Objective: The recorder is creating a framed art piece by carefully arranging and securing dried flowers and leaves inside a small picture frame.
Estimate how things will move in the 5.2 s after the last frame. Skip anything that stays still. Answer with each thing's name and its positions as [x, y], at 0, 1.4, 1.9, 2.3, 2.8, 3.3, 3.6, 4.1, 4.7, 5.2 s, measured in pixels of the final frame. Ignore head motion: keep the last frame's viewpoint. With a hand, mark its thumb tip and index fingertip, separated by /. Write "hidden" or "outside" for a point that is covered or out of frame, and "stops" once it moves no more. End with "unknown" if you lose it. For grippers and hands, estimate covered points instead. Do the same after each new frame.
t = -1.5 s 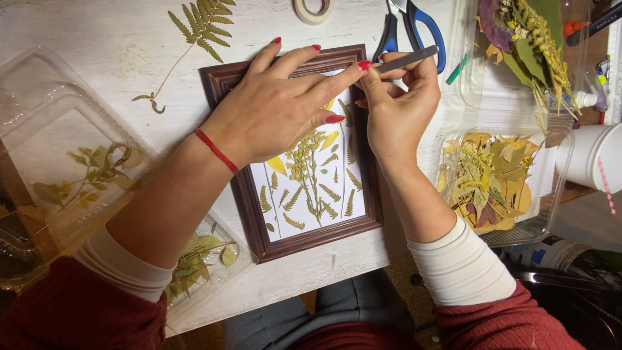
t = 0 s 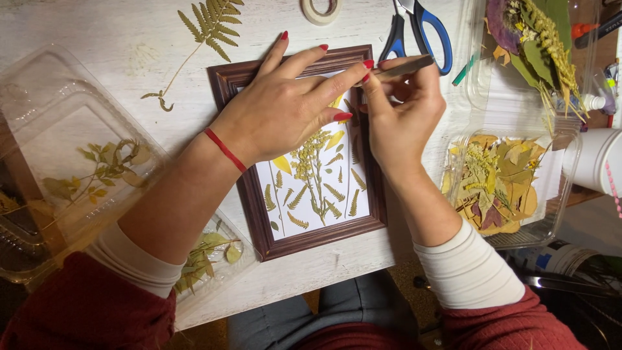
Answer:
metal tweezers: [398, 69] [429, 114] [421, 114] [437, 103] [401, 67] [399, 65] [396, 65] [397, 64] [429, 69] [352, 97]
small green oval leaf: hidden [385, 148] [385, 148] [387, 136] [345, 84] [344, 86] hidden hidden hidden hidden
left hand: [339, 118]/[366, 64] [407, 242]/[401, 177] [415, 233]/[400, 165] [409, 241]/[397, 170] [307, 124]/[307, 80] [298, 99]/[340, 67] [323, 100]/[354, 65] [322, 99]/[355, 66] [322, 96]/[355, 69] [244, 85]/[268, 39]
right hand: [370, 72]/[387, 69] [409, 128]/[434, 116] [404, 130]/[431, 115] [412, 119]/[437, 106] [374, 70]/[404, 64] [369, 71]/[404, 64] [368, 72]/[404, 64] [368, 70]/[404, 62] [399, 74]/[424, 68] [354, 114]/[352, 99]

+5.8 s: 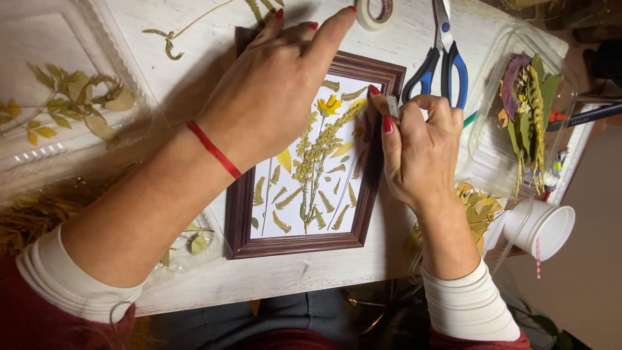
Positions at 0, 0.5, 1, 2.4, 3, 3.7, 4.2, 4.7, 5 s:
metal tweezers: [393, 105] [376, 108] [365, 114] [420, 92] [379, 103] [371, 102] [381, 103] [386, 104] [380, 104]
left hand: [299, 68]/[344, 7] [301, 73]/[342, 10] [303, 72]/[342, 6] [299, 61]/[330, 19] [296, 67]/[324, 29] [303, 67]/[321, 39] [305, 59]/[333, 20] stops
right hand: [385, 121]/[390, 109] [375, 127]/[387, 123] [369, 133]/[376, 121] [407, 100]/[385, 90] [377, 120]/[392, 122] [376, 123]/[386, 116] [379, 123]/[391, 118] [385, 123]/[396, 114] [378, 124]/[392, 121]

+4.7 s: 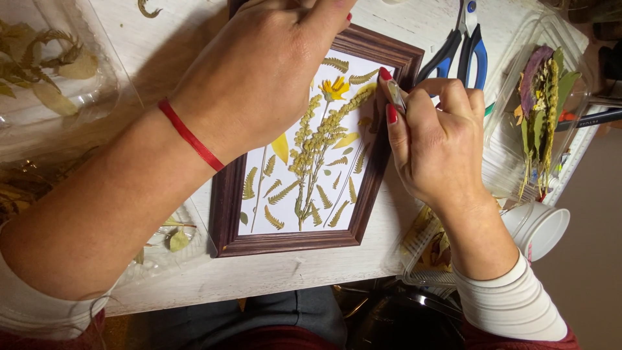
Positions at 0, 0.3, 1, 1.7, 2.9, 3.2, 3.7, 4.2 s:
metal tweezers: [397, 95] [389, 94] [530, 166] [469, 209] [358, 321] [354, 324] [365, 189] hidden
roll of white tape: outside outside outside outside [304, 300] [304, 319] [297, 336] [293, 321]
left hand: [312, 31]/outside [315, 34]/outside [328, 30]/outside outside [312, 338]/[325, 310] outside/[331, 348] outside/[319, 344] outside/[310, 325]
right hand: [394, 116]/[406, 107] [386, 116]/[401, 115] [501, 163]/[469, 168] [450, 198]/[428, 209] [318, 323]/[320, 292] [315, 329]/[314, 300] [382, 180]/[398, 156] [369, 165]/[379, 152]

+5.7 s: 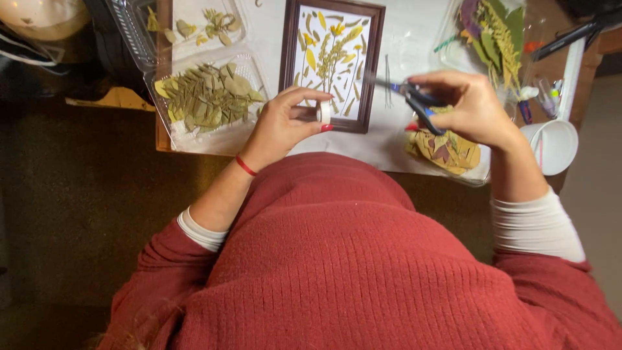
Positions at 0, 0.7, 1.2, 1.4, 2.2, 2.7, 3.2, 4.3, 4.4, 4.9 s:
roll of white tape: [325, 113] [328, 117] [330, 119] [331, 119] [328, 120] [327, 118] [322, 111] outside outside outside
blue and black scissors: [412, 95] [395, 116] [392, 116] [393, 116] [384, 117] [383, 115] [383, 110] outside outside [399, 4]
left hand: [325, 127]/[331, 98] [330, 133]/[339, 107] [329, 135]/[340, 110] [329, 134]/[342, 110] [326, 132]/[338, 108] [323, 131]/[336, 108] [323, 126]/[331, 76] outside outside outside
right hand: [420, 116]/[416, 73] [418, 131]/[403, 101] [415, 132]/[400, 101] [412, 131]/[397, 100] [401, 135]/[390, 104] [402, 129]/[390, 103] [394, 140]/[391, 103] [397, 18]/outside [398, 17]/outside [394, 16]/outside

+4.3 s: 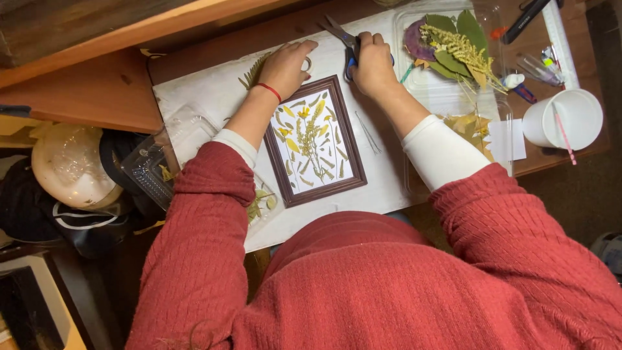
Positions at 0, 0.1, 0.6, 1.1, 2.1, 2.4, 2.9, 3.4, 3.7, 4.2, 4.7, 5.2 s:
metal tweezers: [366, 131] [366, 131] [366, 131] [366, 131] [366, 131] [366, 131] [366, 131] [366, 131] [366, 131] [366, 131] [352, 98] [298, 106]
blue and black scissors: [350, 45] [350, 44] [350, 60] hidden hidden hidden hidden hidden hidden [339, 58] stops
left hand: [307, 75]/[315, 44] [310, 71]/[315, 40] [283, 101]/[290, 86] [263, 158]/[283, 128] [271, 176]/[294, 145] [269, 179]/[293, 149] [268, 173]/[287, 141] [253, 174]/[273, 149] [246, 170]/[268, 148] [270, 156]/[265, 130] [301, 147]/[280, 118] [298, 147]/[284, 123]
right hand: [354, 69]/[362, 36] [354, 68]/[361, 34] [352, 67]/[358, 47] [331, 78]/[334, 71] [309, 146]/[327, 144] [312, 144]/[331, 147] [315, 145]/[335, 147] [371, 89]/[367, 85] [372, 83]/[367, 81] [354, 125]/[363, 117] [368, 100]/[368, 93] [357, 103]/[358, 97]

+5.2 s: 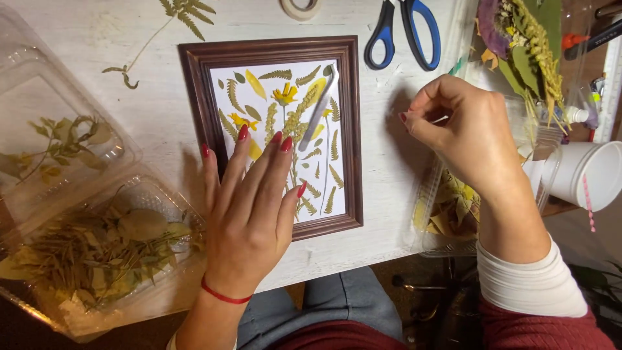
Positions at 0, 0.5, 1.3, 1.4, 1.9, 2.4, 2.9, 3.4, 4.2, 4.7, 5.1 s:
metal tweezers: [317, 109] [317, 109] [316, 109] [316, 109] [318, 111] [325, 120] [374, 194] [365, 197] [359, 34] [314, 26] [305, 24]
left hand: [300, 189]/[284, 147] [307, 192]/[297, 161] [310, 184]/[306, 149] [309, 184]/[306, 149] [307, 184]/[305, 151] [303, 188]/[289, 153] [339, 225]/[321, 191] [339, 245]/[304, 201] [324, 148]/[304, 94] [309, 138]/[276, 81] [303, 140]/[269, 86]
right hand: [412, 116]/[417, 107] [367, 75]/[370, 68] [340, 64]/[349, 60] [341, 67]/[349, 63] [338, 68]/[346, 65] [348, 82]/[349, 83] [419, 170]/[415, 159] [380, 217]/[362, 201] [359, 38]/[368, 29] [318, 39]/[324, 36] [310, 49]/[313, 38]

